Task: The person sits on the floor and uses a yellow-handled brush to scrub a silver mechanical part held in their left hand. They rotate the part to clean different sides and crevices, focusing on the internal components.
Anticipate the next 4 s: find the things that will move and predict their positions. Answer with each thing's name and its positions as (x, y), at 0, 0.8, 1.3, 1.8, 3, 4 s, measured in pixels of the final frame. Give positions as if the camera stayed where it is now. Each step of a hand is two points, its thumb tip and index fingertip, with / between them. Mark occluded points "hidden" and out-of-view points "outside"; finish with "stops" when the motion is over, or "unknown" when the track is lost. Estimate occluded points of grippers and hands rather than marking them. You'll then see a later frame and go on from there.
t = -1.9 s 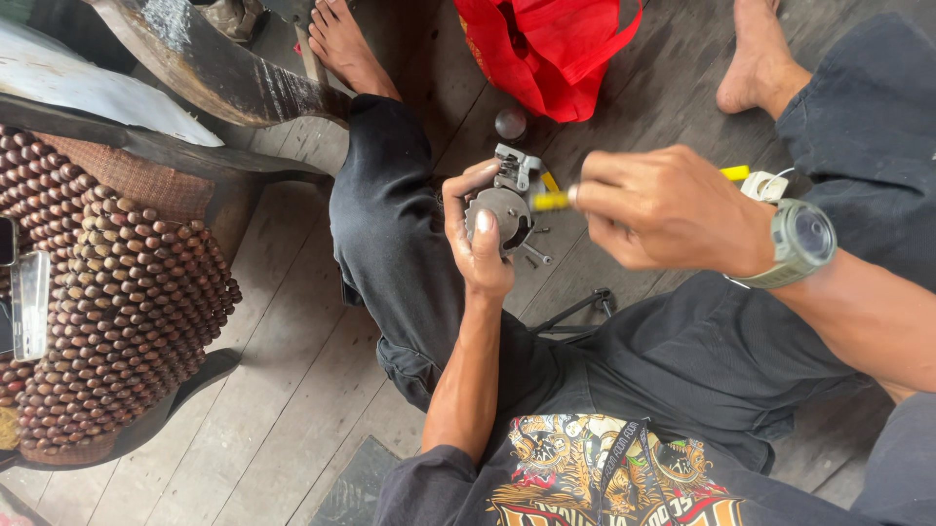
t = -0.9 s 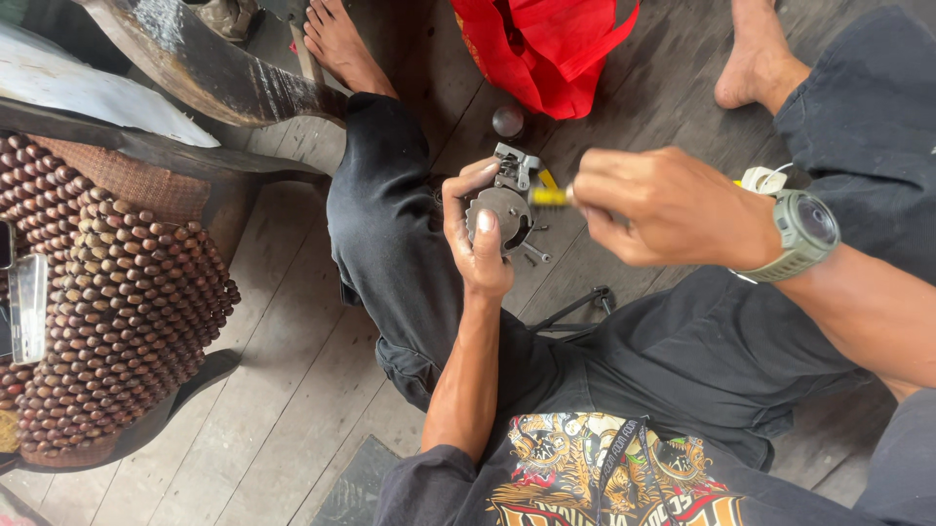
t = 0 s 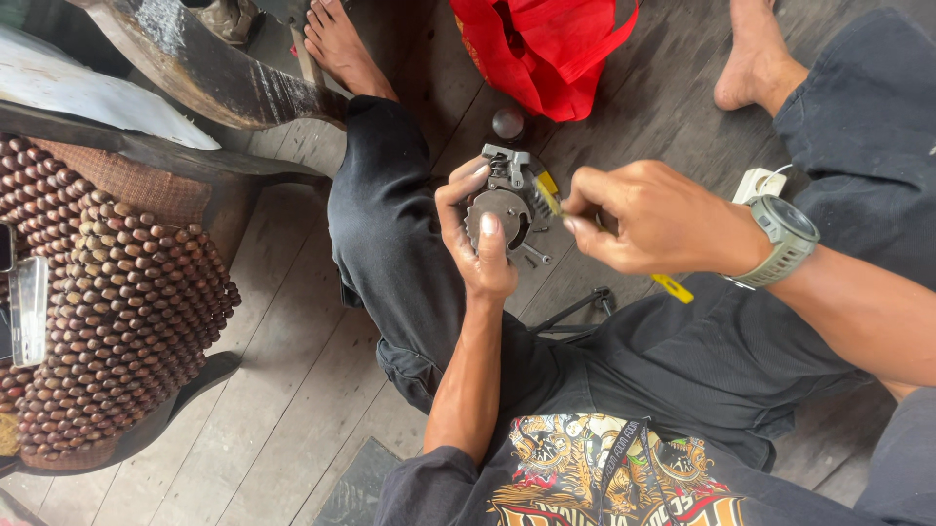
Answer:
yellow-handled brush: (611, 244) (589, 252) (589, 255) (588, 266) (573, 254) (579, 265)
right hand: (574, 221)/(581, 222) (566, 236)/(570, 232) (567, 234)/(575, 233) (570, 240)/(560, 236) (556, 225)/(554, 209) (560, 238)/(557, 226)

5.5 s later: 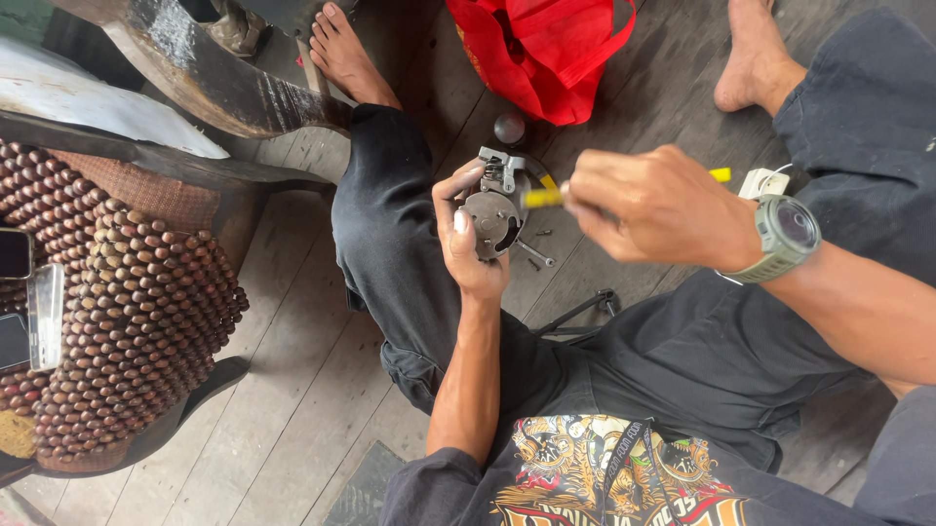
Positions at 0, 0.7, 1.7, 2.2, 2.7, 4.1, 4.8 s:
yellow-handled brush: (626, 187) (633, 186) (638, 175) (635, 192) (632, 188) (632, 183) (604, 219)
left hand: (456, 218)/(474, 181) (451, 221)/(485, 181) (458, 216)/(469, 175) (460, 221)/(472, 177) (463, 221)/(475, 177) (462, 222)/(475, 177) (478, 209)/(455, 149)
right hand: (574, 202)/(591, 209) (581, 203)/(601, 210) (582, 188)/(604, 195) (581, 213)/(601, 215) (579, 210)/(602, 215) (581, 198)/(598, 202) (568, 206)/(579, 197)

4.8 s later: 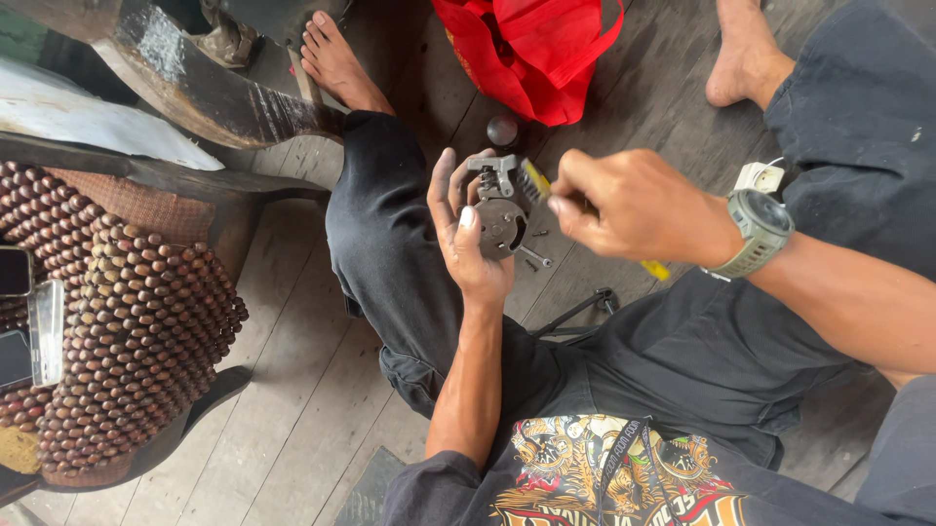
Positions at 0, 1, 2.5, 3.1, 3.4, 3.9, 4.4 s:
yellow-handled brush: (595, 219) (576, 232) (618, 170) (612, 176) (615, 179) (620, 172) (622, 175)
left hand: (469, 213)/(444, 154) (468, 220)/(448, 175) (460, 207)/(438, 151) (448, 202)/(465, 157) (441, 206)/(465, 157) (460, 205)/(471, 155) (455, 204)/(469, 161)
right hand: (559, 207)/(570, 198) (549, 209)/(561, 214) (566, 185)/(578, 184) (567, 188)/(579, 196) (564, 194)/(581, 203) (567, 188)/(587, 196) (565, 189)/(591, 199)

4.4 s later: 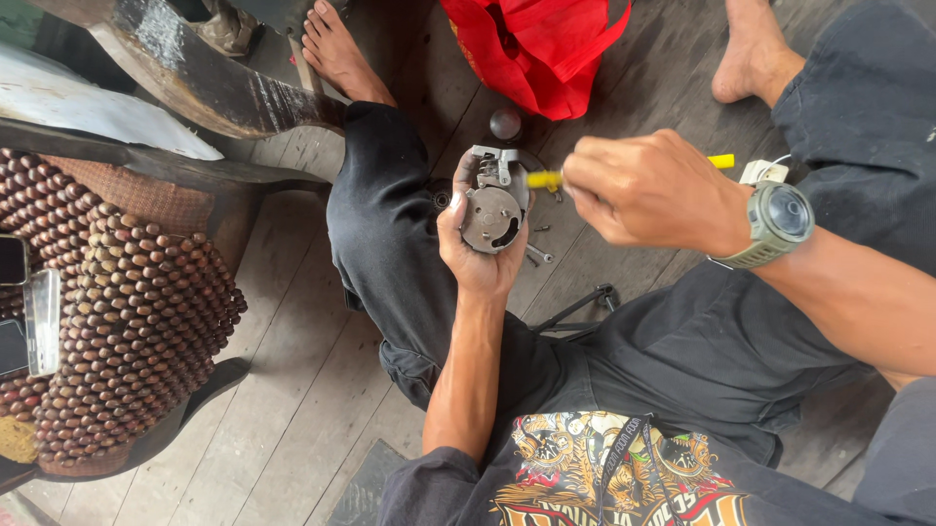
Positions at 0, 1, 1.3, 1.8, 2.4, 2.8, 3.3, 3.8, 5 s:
yellow-handled brush: (629, 171) (632, 183) (634, 175) (635, 171) (634, 171) (634, 168) (634, 168) (626, 179) (598, 198)
left hand: (458, 198)/(473, 154) (468, 198)/(484, 148) (470, 199)/(489, 153) (469, 196)/(493, 149) (470, 199)/(486, 156) (466, 194)/(491, 156) (465, 190)/(492, 151) (468, 191)/(493, 153) (454, 194)/(500, 154)
right hand: (571, 184)/(597, 195) (580, 203)/(597, 208) (578, 192)/(598, 196) (579, 191)/(599, 193) (581, 183)/(598, 191) (578, 181)/(598, 190) (576, 180)/(598, 186) (569, 196)/(590, 202) (545, 214)/(561, 225)

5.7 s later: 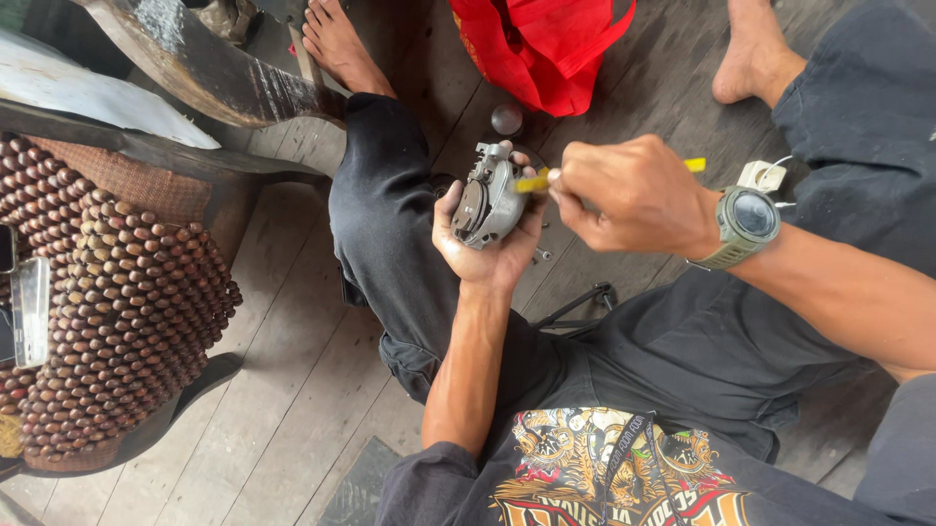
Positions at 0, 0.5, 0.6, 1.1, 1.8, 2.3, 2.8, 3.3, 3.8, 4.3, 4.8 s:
yellow-handled brush: (610, 175) (596, 196) (611, 173) (601, 191) (590, 147) (583, 155) (583, 165) (594, 141) (582, 167) (586, 166) (583, 149)
left hand: (456, 187)/(505, 146) (457, 186)/(509, 148) (455, 188)/(507, 147) (458, 185)/(509, 148) (454, 185)/(486, 153) (454, 181)/(487, 135) (458, 180)/(492, 140) (460, 181)/(487, 141) (453, 185)/(482, 144) (455, 182)/(486, 146) (450, 193)/(464, 148)
right hand: (556, 184)/(582, 201) (544, 212)/(567, 226) (557, 185)/(586, 200) (551, 208)/(574, 220) (554, 185)/(571, 188) (548, 194)/(561, 198) (549, 201)/(551, 206) (558, 176)/(562, 174) (549, 203)/(547, 198) (550, 201)/(546, 195) (558, 184)/(553, 174)

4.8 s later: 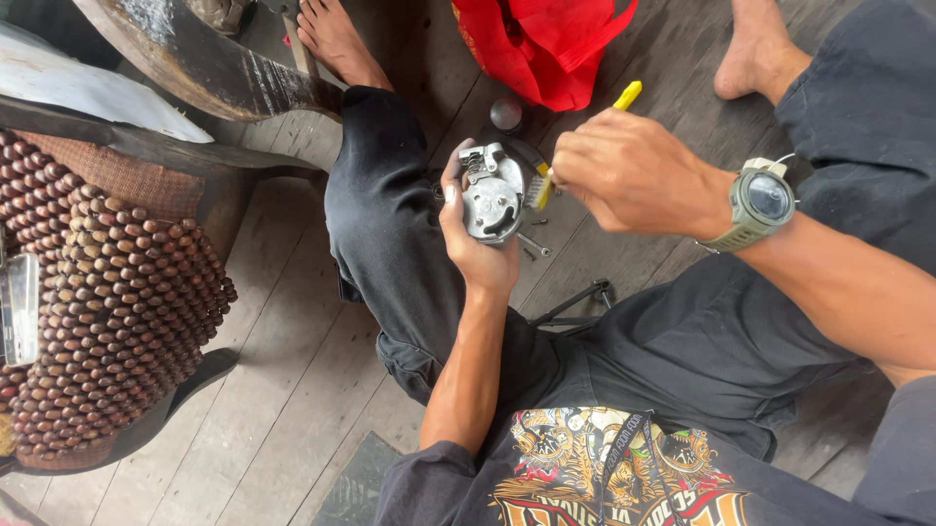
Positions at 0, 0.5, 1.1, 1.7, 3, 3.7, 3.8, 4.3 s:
silver mechanical part: (493, 194) (490, 196) (504, 190) (508, 184) (505, 175) (499, 169) (494, 170) (479, 181)
yellow-handled brush: (586, 145) (569, 163) (588, 158) (621, 141) (599, 178) (589, 172) (592, 164) (568, 171)
left hand: (450, 189)/(464, 143) (452, 198)/(454, 142) (444, 170)/(502, 135) (440, 163)/(520, 157) (450, 160)/(522, 138) (474, 165)/(485, 129) (474, 167)/(472, 135) (442, 171)/(452, 149)
right hand: (560, 181)/(555, 170) (551, 203)/(553, 199) (550, 196)/(554, 192) (569, 164)/(583, 160) (545, 194)/(564, 201) (545, 189)/(562, 194) (552, 179)/(568, 184) (543, 191)/(549, 195)

